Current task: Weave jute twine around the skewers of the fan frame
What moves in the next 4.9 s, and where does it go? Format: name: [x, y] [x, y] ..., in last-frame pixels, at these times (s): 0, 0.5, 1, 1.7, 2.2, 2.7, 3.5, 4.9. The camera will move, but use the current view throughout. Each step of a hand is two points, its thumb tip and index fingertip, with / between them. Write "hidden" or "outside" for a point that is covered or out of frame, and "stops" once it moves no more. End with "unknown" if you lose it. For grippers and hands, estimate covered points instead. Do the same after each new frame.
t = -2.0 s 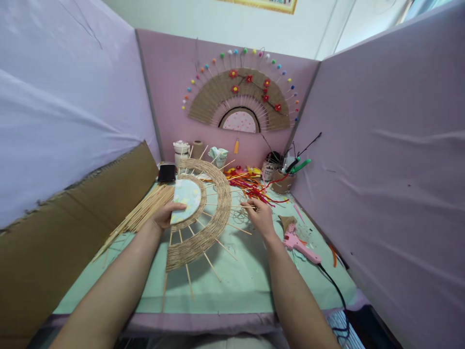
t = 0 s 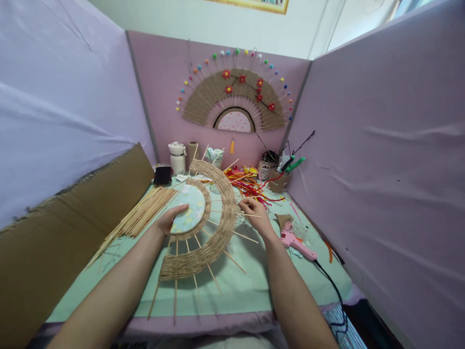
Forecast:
semicircular woven fan frame with skewers: [204, 215] [206, 225] [207, 230] [212, 238] [208, 223] [202, 233] [208, 244] [211, 250]
loose jute twine: [239, 216] [246, 209] [252, 210] [251, 214] [247, 208] [246, 205] [252, 202] [251, 209]
left hand: [190, 208]/[198, 208] [194, 218]/[202, 213] [195, 223]/[204, 218] [198, 229]/[210, 223] [198, 212]/[204, 208] [191, 220]/[200, 209] [199, 233]/[207, 222] [197, 239]/[210, 225]
right hand: [240, 203]/[240, 208] [251, 195]/[251, 196] [264, 193]/[265, 193] [249, 196]/[250, 201] [248, 192]/[247, 198] [235, 184]/[237, 187] [252, 174]/[252, 173] [231, 185]/[232, 182]

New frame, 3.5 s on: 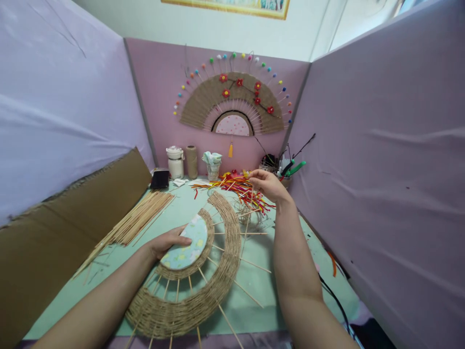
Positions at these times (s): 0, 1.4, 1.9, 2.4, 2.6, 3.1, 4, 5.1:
semicircular woven fan frame with skewers: [202, 254] [204, 261] [205, 268] [206, 273] [206, 271] [208, 256] [205, 262] [204, 269]
loose jute twine: [249, 209] [248, 216] [251, 210] [251, 216] [246, 216] [249, 217] [245, 220] [242, 212]
left hand: [192, 243]/[202, 229] [189, 249]/[205, 233] [191, 257]/[209, 239] [194, 261]/[213, 242] [193, 261]/[212, 242] [199, 243]/[209, 225] [206, 200]/[211, 204] [209, 200]/[210, 202]
right hand: [249, 179]/[249, 178] [227, 191]/[229, 188] [240, 182]/[241, 179] [238, 182]/[237, 182] [227, 189]/[227, 189] [227, 190]/[228, 193] [221, 192]/[220, 196] [231, 185]/[231, 182]

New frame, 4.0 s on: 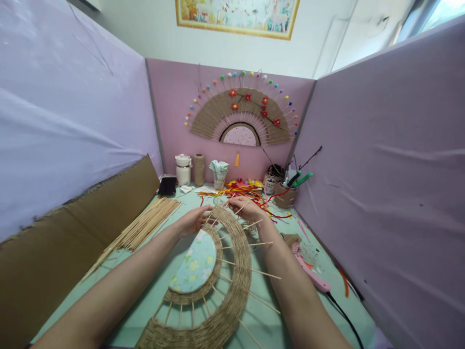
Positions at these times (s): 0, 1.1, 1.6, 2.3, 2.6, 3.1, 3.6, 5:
semicircular woven fan frame with skewers: [211, 272] [209, 280] [207, 280] [205, 281] [204, 280] [200, 273] [200, 262] [200, 251]
loose jute twine: [251, 231] [248, 222] [249, 224] [249, 232] [249, 231] [249, 229] [251, 224] [248, 228]
left hand: [213, 209]/[218, 213] [216, 209]/[217, 210] [212, 209]/[213, 210] [208, 221]/[213, 209] [207, 228]/[211, 217] [197, 218]/[202, 206] [190, 211]/[193, 205] [178, 207]/[180, 202]
right hand: [228, 200]/[227, 205] [238, 194]/[238, 191] [240, 208]/[238, 206] [233, 211]/[235, 219] [232, 209]/[233, 218] [234, 202]/[230, 212] [236, 199]/[236, 202] [233, 209]/[231, 209]

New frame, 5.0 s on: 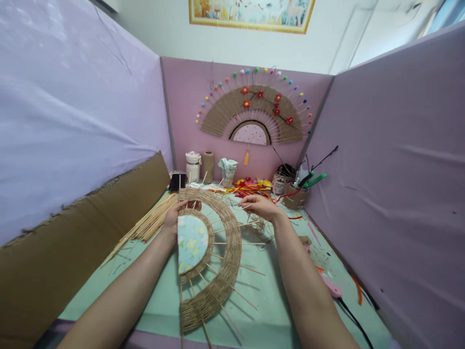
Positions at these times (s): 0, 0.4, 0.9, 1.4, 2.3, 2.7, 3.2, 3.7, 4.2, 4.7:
semicircular woven fan frame with skewers: [209, 246] [209, 246] [208, 246] [208, 242] [207, 231] [213, 228] [222, 228] [222, 223] [219, 217] [217, 211]
loose jute twine: [257, 226] [257, 225] [258, 224] [258, 223] [256, 224] [258, 224] [264, 224] [266, 223] [264, 220] [262, 215]
left hand: [188, 202]/[190, 197] [189, 202]/[189, 197] [189, 203]/[190, 197] [188, 201]/[190, 196] [179, 199]/[183, 194] [191, 200]/[197, 197] [200, 214]/[206, 209] [205, 214]/[208, 209] [200, 209]/[204, 205] [198, 206]/[202, 202]
right hand: [242, 207]/[240, 206] [242, 207]/[240, 207] [244, 204]/[243, 205] [247, 197]/[248, 201] [239, 203]/[235, 206] [241, 197]/[240, 201] [249, 196]/[249, 199] [254, 196]/[251, 198] [257, 197]/[255, 199] [263, 183]/[264, 189]

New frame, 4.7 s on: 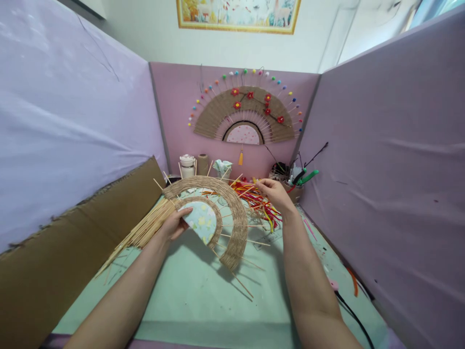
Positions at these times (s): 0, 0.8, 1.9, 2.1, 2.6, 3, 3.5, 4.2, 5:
semicircular woven fan frame with skewers: [213, 213] [206, 199] [207, 200] [206, 200] [202, 196] [205, 197] [203, 199] [199, 193] [188, 188]
loose jute twine: [257, 214] [256, 225] [260, 231] [259, 229] [257, 229] [257, 235] [256, 236] [254, 234] [252, 231]
left hand: [193, 210]/[197, 205] [191, 206]/[195, 200] [192, 207]/[195, 199] [190, 206]/[193, 199] [187, 204]/[190, 197] [190, 205]/[191, 198] [200, 220]/[204, 208] [196, 209]/[197, 205] [188, 204]/[188, 200]
right hand: [256, 183]/[257, 189] [260, 206]/[259, 209] [273, 201]/[271, 211] [267, 203]/[266, 211] [266, 204]/[258, 207] [255, 208]/[251, 219] [253, 211]/[251, 221] [253, 210]/[252, 218] [253, 212]/[253, 216]

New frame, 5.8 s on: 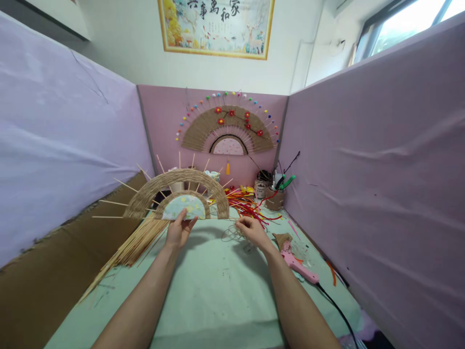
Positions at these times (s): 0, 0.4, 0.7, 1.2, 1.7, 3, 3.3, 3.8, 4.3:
semicircular woven fan frame with skewers: [183, 195] [187, 197] [192, 200] [191, 199] [186, 206] [197, 210] [191, 212] [193, 218] [192, 218]
loose jute twine: [239, 236] [238, 234] [242, 239] [242, 235] [236, 231] [241, 247] [236, 247] [234, 239] [235, 239]
right hand: [236, 223]/[236, 227] [241, 219]/[242, 224] [235, 223]/[236, 229] [238, 219]/[239, 224] [240, 219]/[244, 223] [229, 230]/[234, 235] [227, 234]/[228, 238] [234, 229]/[234, 231] [236, 226]/[239, 228]

